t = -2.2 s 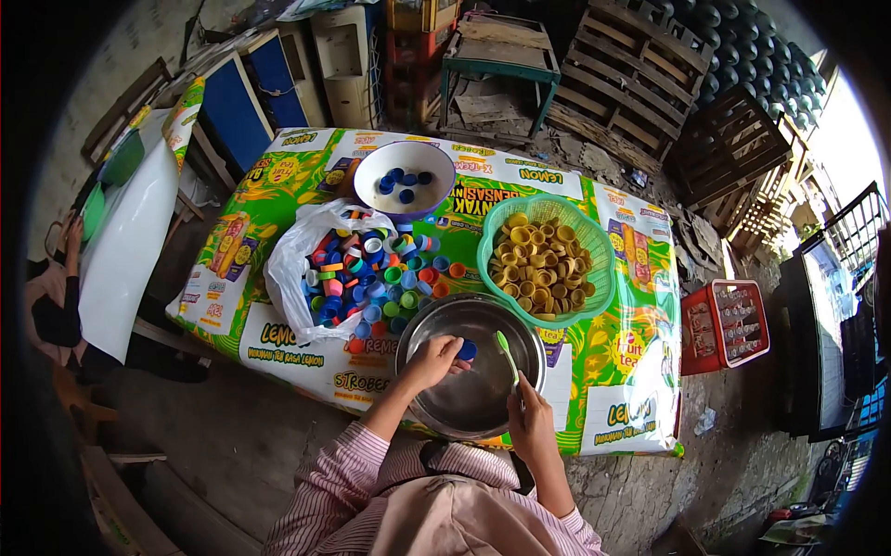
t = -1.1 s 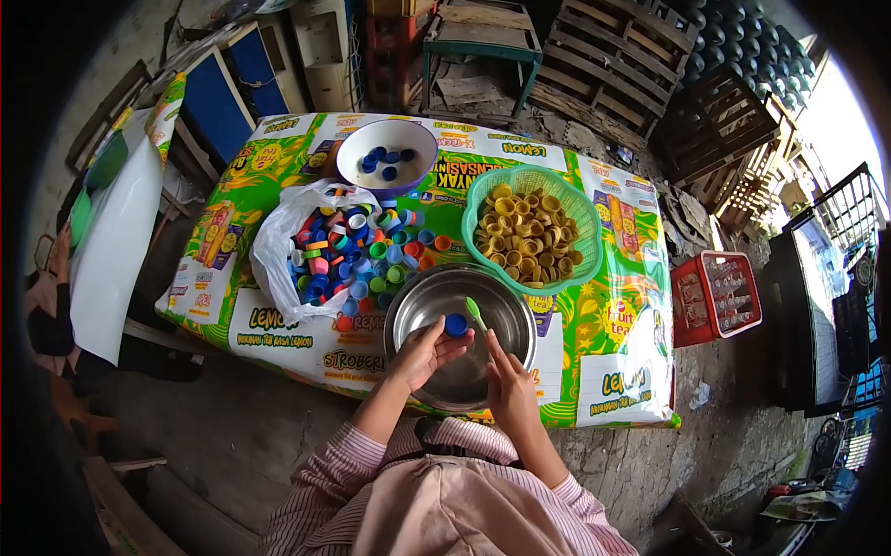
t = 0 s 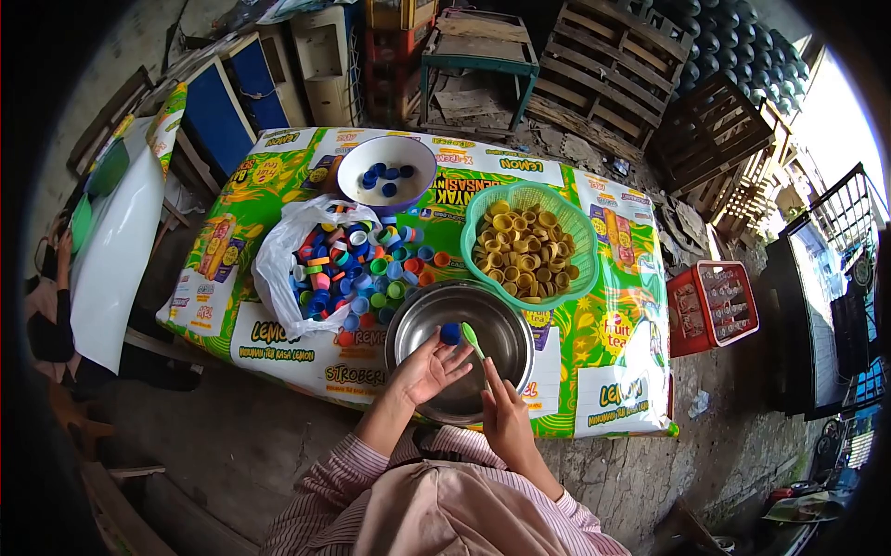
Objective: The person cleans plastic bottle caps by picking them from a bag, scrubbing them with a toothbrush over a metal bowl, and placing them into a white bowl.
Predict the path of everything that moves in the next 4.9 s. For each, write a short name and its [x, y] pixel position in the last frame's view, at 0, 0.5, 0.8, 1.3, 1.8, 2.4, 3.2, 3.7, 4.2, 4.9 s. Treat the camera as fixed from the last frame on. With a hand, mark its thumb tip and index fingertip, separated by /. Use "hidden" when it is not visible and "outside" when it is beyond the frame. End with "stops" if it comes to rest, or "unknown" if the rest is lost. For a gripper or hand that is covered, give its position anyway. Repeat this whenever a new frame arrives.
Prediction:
left hand: [434, 330]/[457, 328] [441, 332]/[459, 332] [445, 329]/[463, 330] [450, 345]/[450, 343] [438, 342]/[452, 332] [447, 347]/[453, 331] [443, 345]/[453, 331] [446, 346]/[461, 328] [441, 348]/[452, 332] [438, 343]/[448, 326]

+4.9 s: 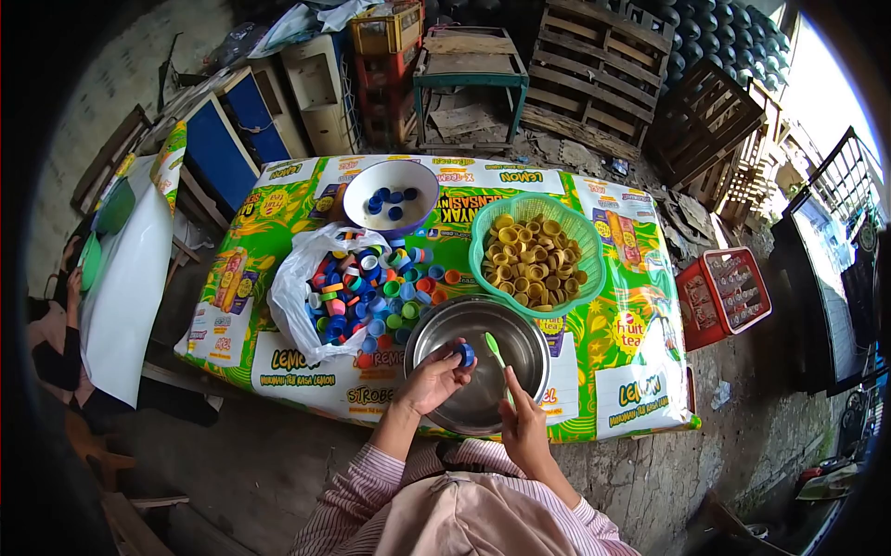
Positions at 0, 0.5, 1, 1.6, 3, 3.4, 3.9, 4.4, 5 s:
green toothbrush: [503, 367] [509, 363] [500, 363] [502, 363] [493, 363] [488, 360] [484, 356] [522, 363] [521, 362]
blue bottle cap: [465, 356] [469, 346] [468, 347] [455, 351] [474, 334] [473, 332] [463, 335] [479, 366] [470, 353]
left hand: [455, 357]/[463, 341] [461, 351]/[466, 329] [456, 350]/[461, 331] [445, 341]/[460, 341] [457, 331]/[477, 324] [463, 344]/[461, 318] [456, 346]/[447, 315] [473, 368]/[471, 344] [460, 344]/[453, 334]
right hand: [502, 408]/[508, 371] [506, 404]/[513, 369] [501, 400]/[507, 364] [505, 401]/[507, 364] [503, 398]/[501, 366] [498, 396]/[499, 363] [492, 392]/[490, 357] [526, 398]/[528, 365] [525, 397]/[523, 367]

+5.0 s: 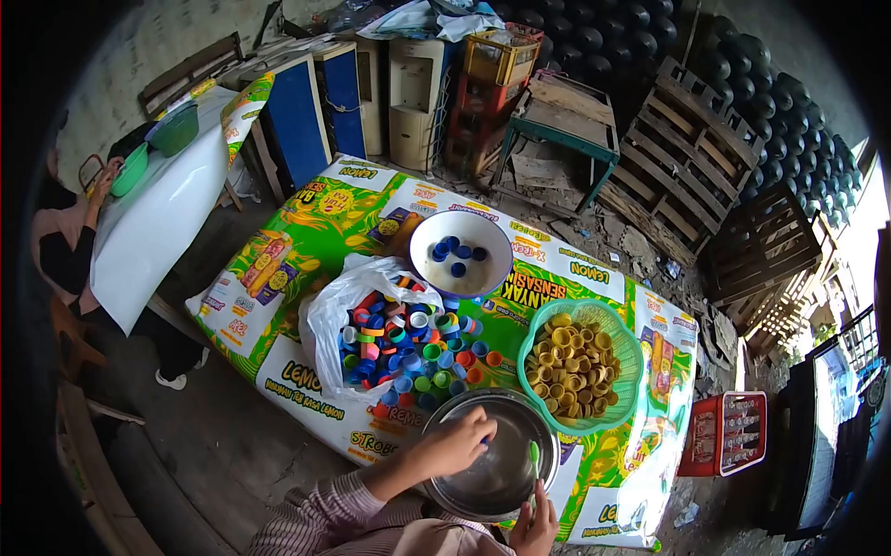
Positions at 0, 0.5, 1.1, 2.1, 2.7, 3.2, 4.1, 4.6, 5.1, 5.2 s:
green toothbrush: [536, 477] [529, 474] [524, 479] [550, 492] [538, 486] [511, 476] [521, 479] [514, 477] [508, 483] [516, 481]
blue bottle cap: [486, 439] [488, 360] [490, 273] stops
left hand: [486, 444]/[484, 432] [466, 299]/[472, 276] [445, 335]/[463, 322] [481, 461]/[501, 448] [496, 455]/[507, 438] [487, 452]/[499, 441] [484, 445]/[500, 440] [486, 453]/[499, 444] stops
right hand: [527, 507]/[536, 482] [523, 503]/[534, 479] [518, 509]/[529, 484] [537, 520]/[553, 499] [528, 516]/[545, 491] [509, 505]/[520, 481] [508, 509]/[524, 485] stops

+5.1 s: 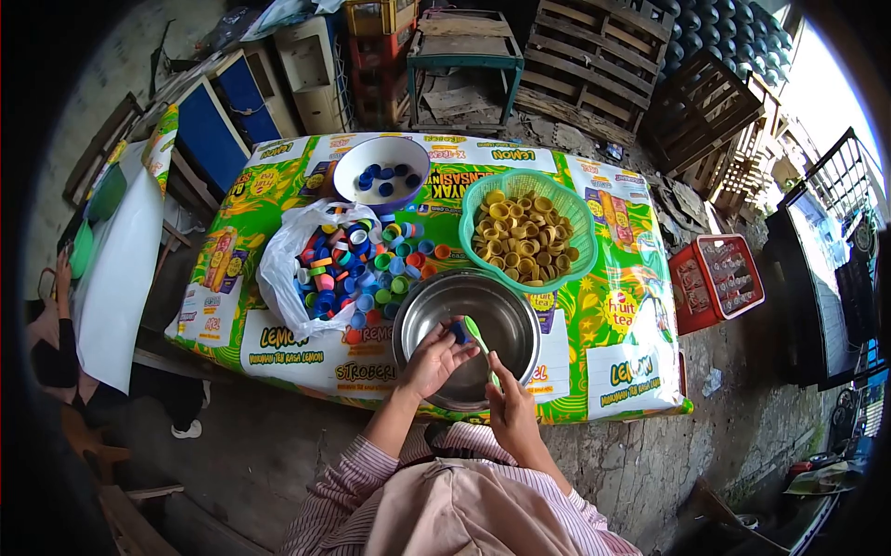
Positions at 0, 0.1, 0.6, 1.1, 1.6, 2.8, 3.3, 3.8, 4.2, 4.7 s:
green toothbrush: [486, 352] [494, 348] [500, 345] [492, 342] [501, 346] [504, 347] [503, 344] [500, 350] [513, 345] [497, 352]
left hand: [449, 332]/[460, 316] [449, 332]/[460, 316] [454, 327]/[464, 312] [459, 321]/[463, 320] [472, 348]/[471, 340] [466, 356]/[466, 343] [466, 350]/[469, 343] [465, 346]/[466, 334] [473, 348]/[473, 329] [463, 339]/[467, 314]
right hand: [493, 388]/[494, 355] [496, 387]/[499, 353] [500, 384]/[503, 348] [501, 377]/[505, 343] [509, 384]/[508, 350] [512, 381]/[507, 350] [511, 380]/[509, 348] [511, 383]/[510, 350] [516, 386]/[516, 353] [500, 389]/[502, 354]

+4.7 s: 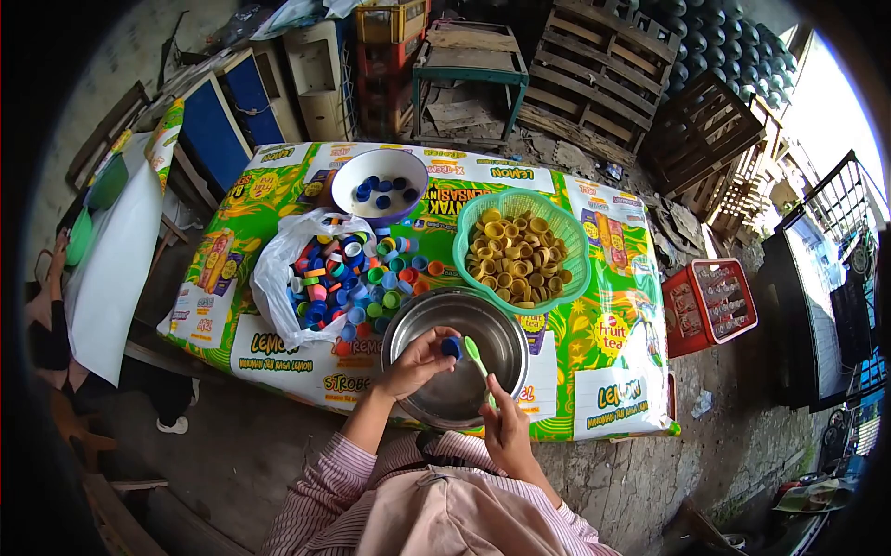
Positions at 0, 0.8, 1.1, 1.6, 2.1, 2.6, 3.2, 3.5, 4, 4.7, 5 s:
green toothbrush: [484, 373] [479, 362] [474, 363] [476, 361] [478, 388] [465, 374] [473, 369] [478, 366] [509, 363] stops
blue bottle cap: [451, 347] [444, 328] [444, 334] [459, 328] [455, 350] [445, 337] [442, 348] [447, 346] [455, 344] [450, 362] [405, 217]
left hand: [451, 358]/[456, 333] [426, 325]/[449, 319] [430, 331]/[446, 314] [451, 333]/[460, 311] [447, 356]/[462, 341] [442, 337]/[454, 332] [447, 323]/[444, 353] [460, 332]/[461, 332] [460, 352]/[459, 333] [450, 362]/[454, 349] [393, 211]/[394, 206]
right hand: [486, 409]/[489, 375] [484, 399]/[490, 365] [483, 397]/[486, 363] [478, 395]/[484, 363] [497, 394]/[476, 381] [470, 405]/[470, 374] [499, 404]/[476, 372] [486, 398]/[484, 364] [510, 396]/[513, 367] stops

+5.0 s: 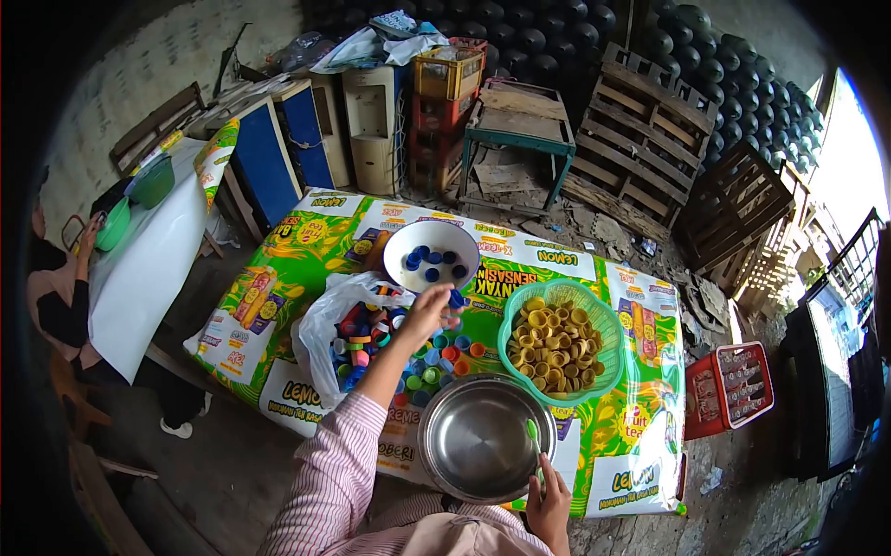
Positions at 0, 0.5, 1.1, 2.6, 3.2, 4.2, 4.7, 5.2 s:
green toothbrush: [537, 452] [535, 453] [533, 451] [550, 460] [532, 454] [514, 445] [510, 453] [521, 441]
blue bottle cap: [455, 297] [440, 288] stops
left hand: [447, 295]/[447, 287] [442, 341]/[444, 332] [394, 342]/[395, 329] [480, 441]/[501, 402] [484, 438]/[494, 422] [490, 437]/[494, 418] [479, 432]/[496, 418] [482, 435]/[499, 421]
right hand: [533, 481]/[542, 457] [532, 480]/[541, 457] [529, 478]/[538, 456] [541, 489]/[554, 467] [527, 483]/[540, 457] [518, 475]/[525, 446] [511, 483]/[518, 456] [516, 476]/[525, 447]

